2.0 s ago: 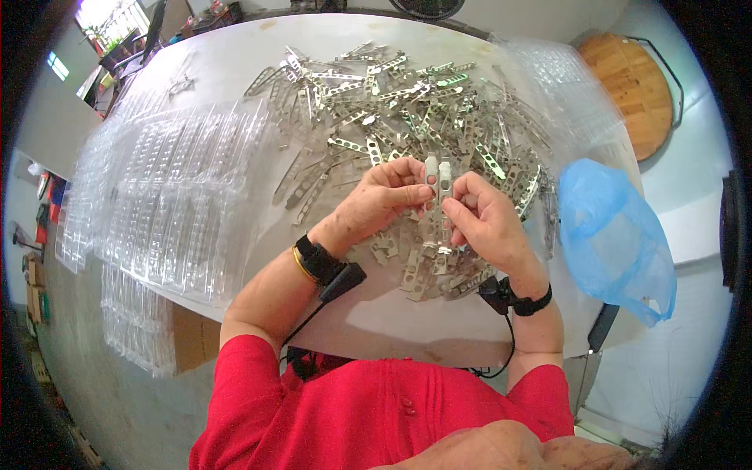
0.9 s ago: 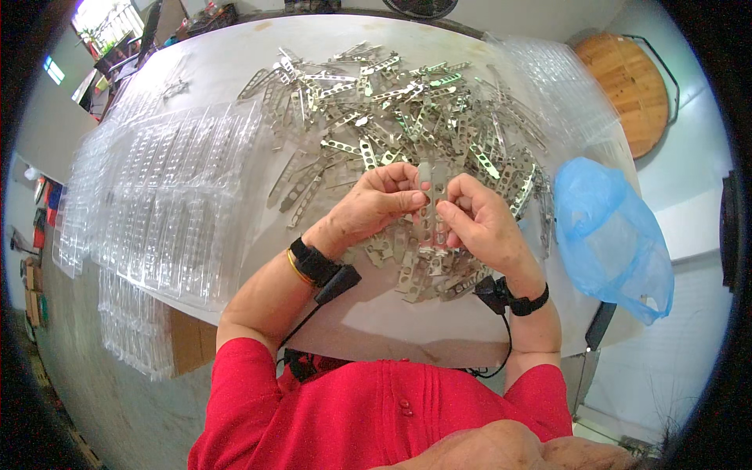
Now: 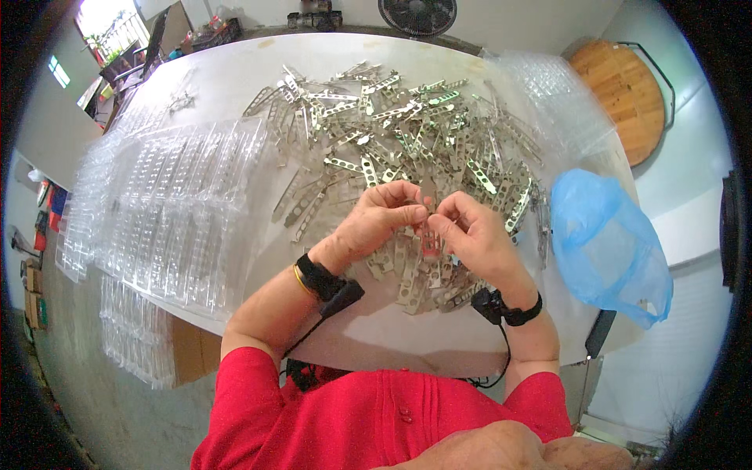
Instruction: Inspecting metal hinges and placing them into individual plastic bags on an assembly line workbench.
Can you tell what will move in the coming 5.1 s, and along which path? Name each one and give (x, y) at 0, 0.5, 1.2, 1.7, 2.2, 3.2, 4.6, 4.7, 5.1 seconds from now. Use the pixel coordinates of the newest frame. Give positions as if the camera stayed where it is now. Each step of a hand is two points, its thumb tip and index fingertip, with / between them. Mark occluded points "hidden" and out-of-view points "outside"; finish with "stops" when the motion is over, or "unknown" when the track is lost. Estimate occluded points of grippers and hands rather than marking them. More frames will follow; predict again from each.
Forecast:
left hand: (421, 210)/(423, 205) (415, 198)/(416, 190) (419, 207)/(419, 207) (420, 207)/(424, 200) (420, 198)/(421, 194) (417, 193)/(415, 197) (425, 209)/(423, 210) stops
right hand: (437, 218)/(443, 220) (439, 215)/(443, 220) (434, 218)/(436, 222) (435, 214)/(438, 219) (438, 211)/(440, 215) (444, 201)/(449, 203) (428, 216)/(441, 216) (428, 217)/(441, 215) (448, 207)/(444, 191)

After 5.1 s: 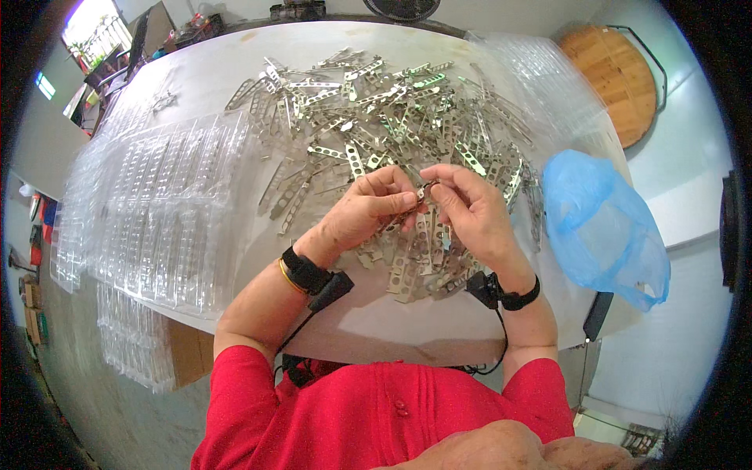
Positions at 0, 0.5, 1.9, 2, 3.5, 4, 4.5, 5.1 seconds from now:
perforated metal hinge: (418, 197) (417, 194) (411, 236) (403, 235) (387, 267) (396, 228) (404, 187) (415, 196)
blue plastic bag: (604, 228) (604, 228) (604, 228) (604, 228) (604, 228) (604, 228) (596, 224) (611, 214)
left hand: (412, 194)/(410, 196) (409, 194)/(411, 197) (402, 247)/(409, 242) (395, 256)/(399, 255) (388, 278)/(392, 282) (410, 240)/(412, 246) (404, 194)/(409, 203) (410, 204)/(413, 211)
right hand: (434, 190)/(430, 174) (430, 191)/(426, 183) (435, 243)/(433, 221) (458, 250)/(457, 227) (556, 439)/(573, 447) (583, 419)/(555, 379) (672, 200)/(659, 197) (549, 207)/(566, 181)

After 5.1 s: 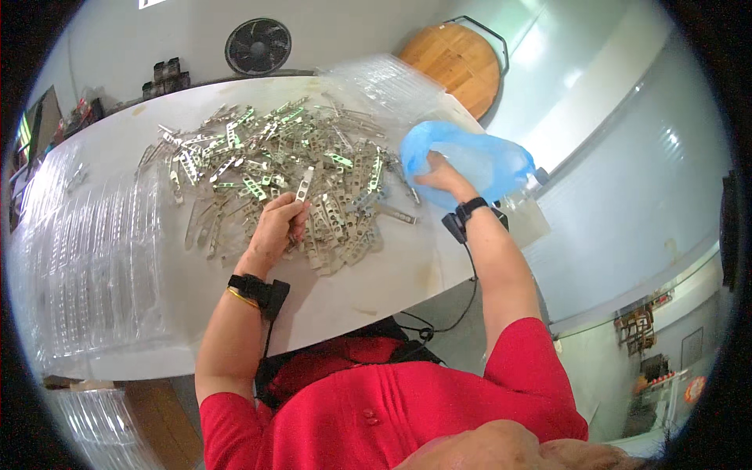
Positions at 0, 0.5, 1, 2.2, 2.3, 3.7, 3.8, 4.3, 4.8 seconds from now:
perforated metal hinge: (302, 195) (298, 198) (296, 200) (295, 189) (291, 190) (256, 184) (257, 186) (261, 184) (269, 191)
small clear plastic bag: hidden hidden hidden (329, 140) (323, 143) (308, 161) (307, 165) (313, 160) (336, 155)
left hand: (300, 203)/(304, 208) (296, 202)/(300, 209) (297, 204)/(302, 209) (292, 197)/(302, 194) (289, 197)/(300, 195) (255, 191)/(264, 186) (256, 191)/(265, 185) (261, 192)/(268, 186) (265, 193)/(274, 188)
right hand: (412, 176)/(419, 153) (445, 172)/(445, 161) (472, 168)/(474, 170) (334, 129)/(335, 131) (330, 134)/(331, 137) (343, 141)/(342, 148) (343, 143)/(341, 150) (343, 148)/(340, 154) (351, 148)/(347, 155)

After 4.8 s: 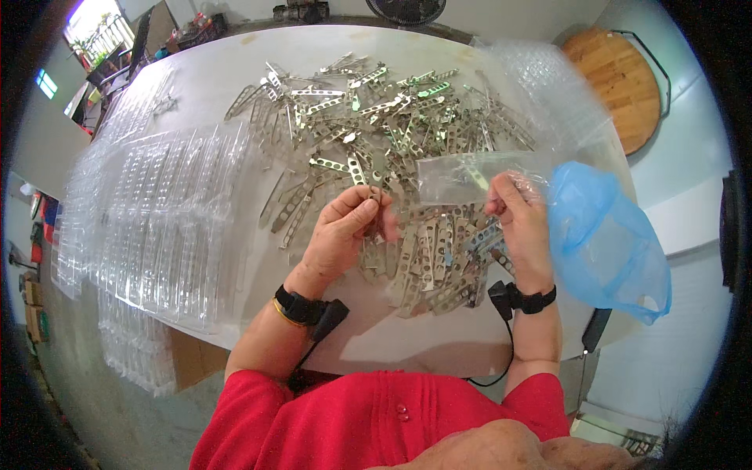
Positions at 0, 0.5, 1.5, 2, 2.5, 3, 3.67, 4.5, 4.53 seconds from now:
perforated metal hinge: (377, 200) (401, 216) (422, 248) (426, 241) (418, 225) (422, 232) (426, 220) (437, 226) (437, 226)
small clear plastic bag: (479, 179) (485, 184) (473, 218) (468, 221) (440, 198) (440, 219) (434, 219) (438, 232) (437, 231)
left hand: (372, 202)/(385, 197) (396, 222)/(409, 215) (421, 258)/(423, 246) (422, 253)/(425, 213) (412, 243)/(418, 227) (415, 249)/(421, 224) (413, 243)/(419, 209) (418, 250)/(424, 235) (420, 251)/(425, 236)
right hand: (500, 179)/(492, 184) (515, 181)/(506, 189) (440, 240)/(444, 235) (432, 251)/(432, 229) (435, 233)/(434, 212) (421, 254)/(419, 236) (429, 240)/(427, 222) (449, 227)/(449, 224) (449, 225)/(449, 225)

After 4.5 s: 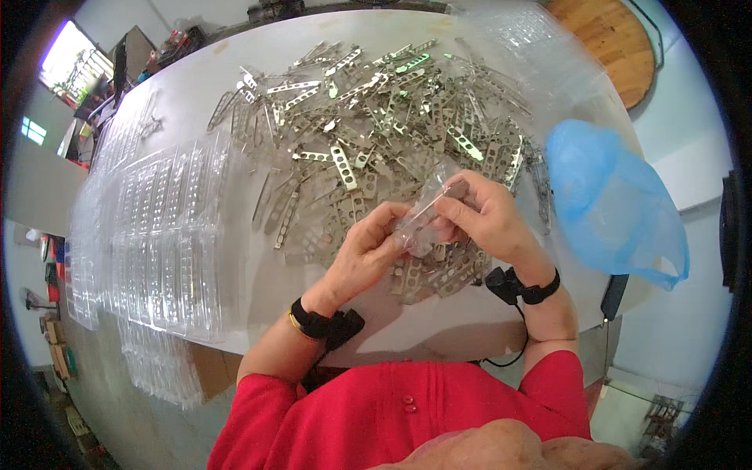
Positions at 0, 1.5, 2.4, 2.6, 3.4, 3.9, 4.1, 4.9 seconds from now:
perforated metal hinge: (428, 206) (457, 175) (458, 228) (450, 237) (79, 236) (103, 249) (105, 247) (112, 252)
small clear plastic bag: (428, 211) (430, 193) (456, 237) (450, 237) (80, 238) (104, 250) (106, 248) (112, 253)
left hand: (412, 235)/(417, 218) (373, 203)/(371, 195) (441, 248)/(440, 234) (423, 262)/(421, 245) (81, 247)/(83, 248) (99, 261)/(99, 264) (101, 258)/(99, 263) (107, 263)/(106, 265)
right hand: (439, 204)/(440, 203) (477, 168)/(476, 172) (467, 232)/(472, 231) (466, 242)/(468, 241) (484, 230)/(483, 230) (458, 234)/(457, 234) (457, 233)/(457, 233) (453, 233)/(451, 231)

